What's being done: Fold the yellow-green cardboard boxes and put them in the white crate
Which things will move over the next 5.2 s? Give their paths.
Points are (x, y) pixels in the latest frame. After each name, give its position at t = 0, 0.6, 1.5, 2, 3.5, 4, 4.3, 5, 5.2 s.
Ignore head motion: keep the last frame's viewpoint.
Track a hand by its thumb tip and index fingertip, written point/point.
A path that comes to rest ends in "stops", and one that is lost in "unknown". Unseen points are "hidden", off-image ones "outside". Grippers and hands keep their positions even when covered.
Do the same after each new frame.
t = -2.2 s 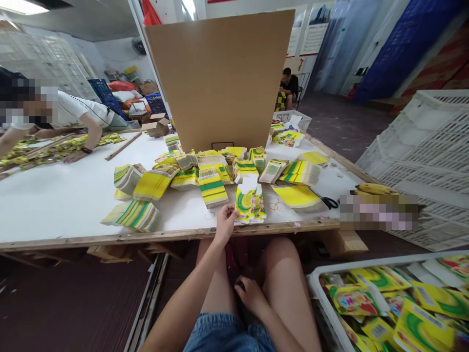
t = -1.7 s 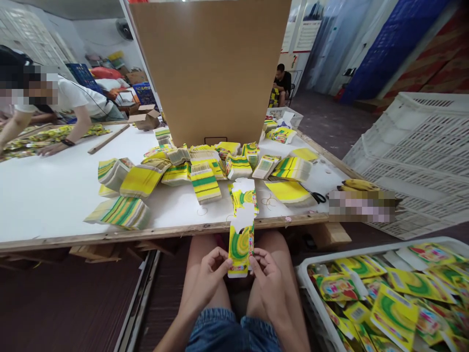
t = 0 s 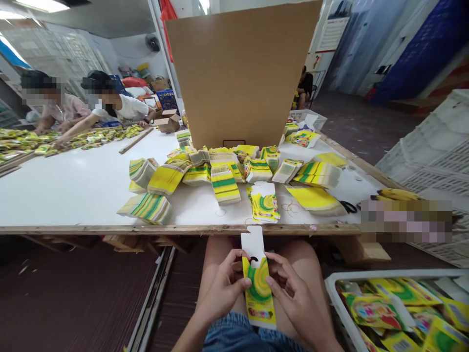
yellow-green cardboard box: (257, 284) (262, 292) (264, 288) (267, 292) hidden hidden hidden hidden hidden
yellow-green cardboard box: (265, 203) (265, 203) (265, 203) (265, 203) (282, 269) (276, 268) (277, 266) (284, 294) (281, 284)
left hand: (256, 283)/(249, 264) (265, 299)/(259, 271) (261, 283)/(261, 259) (264, 282)/(261, 257) (273, 261)/(280, 255) (272, 259)/(279, 252) (273, 259)/(266, 245) (275, 289)/(268, 267) (272, 283)/(265, 263)
right hand: (266, 280)/(263, 256) (268, 276)/(266, 284) (271, 277)/(268, 259) (277, 268)/(269, 258) (293, 271)/(291, 268) (285, 273)/(280, 264) (283, 272)/(282, 278) (289, 275)/(283, 267) (288, 274)/(282, 256)

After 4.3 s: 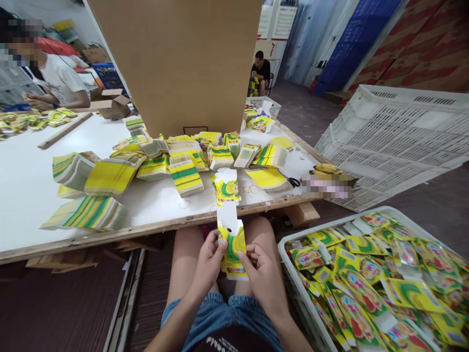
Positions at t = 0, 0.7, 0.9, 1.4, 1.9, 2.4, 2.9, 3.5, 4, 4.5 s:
yellow-green cardboard box: (233, 247) (236, 272) (232, 265) (231, 272) (231, 271) (230, 267) (229, 265) (236, 267) (312, 280) (425, 298)
yellow-green cardboard box: (226, 187) (226, 187) (226, 187) (226, 187) (226, 187) (226, 187) (226, 187) (226, 187) (227, 188) (243, 221)
left hand: (230, 241)/(226, 230) (231, 268)/(226, 250) (228, 264)/(223, 247) (230, 270)/(225, 247) (229, 267)/(227, 245) (228, 266)/(226, 241) (225, 261)/(223, 237) (235, 264)/(232, 244) (223, 199)/(221, 202) (227, 234)/(226, 242)
right hand: (239, 250)/(240, 256) (243, 252)/(240, 246) (242, 252)/(238, 237) (243, 251)/(239, 257) (248, 245)/(235, 244) (237, 253)/(233, 239) (235, 249)/(231, 233) (239, 247)/(236, 241) (318, 255)/(318, 249) (253, 231)/(253, 226)

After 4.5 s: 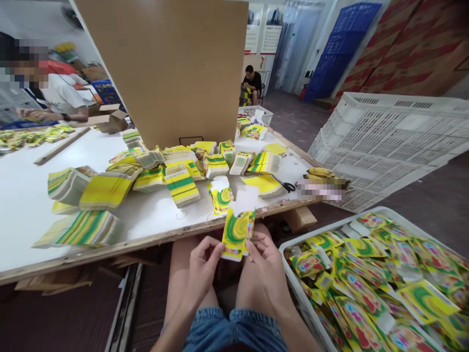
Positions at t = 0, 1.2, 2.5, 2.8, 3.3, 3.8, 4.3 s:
yellow-green cardboard box: (237, 230) (225, 251) (232, 276) (248, 278) outside hidden hidden
left hand: (223, 244)/(222, 252) (224, 253)/(210, 231) (232, 271)/(229, 245) (242, 273)/(236, 246) (235, 261)/(232, 248) (238, 264)/(237, 250) (241, 265)/(238, 253)
right hand: (248, 239)/(249, 234) (232, 256)/(232, 247) (239, 261)/(235, 246) (249, 259)/(242, 245) outside (431, 315)/(447, 309) outside/(421, 350)

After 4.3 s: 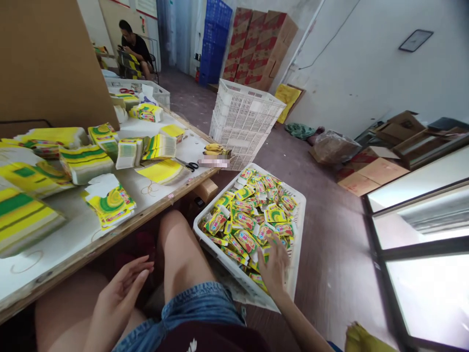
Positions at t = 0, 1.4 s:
white plastic crate of folded boxes: (253, 228) (283, 217)
left hand: (147, 271)/(147, 259) (183, 260)/(186, 249)
right hand: (262, 249)/(267, 237) (268, 233)/(267, 228)

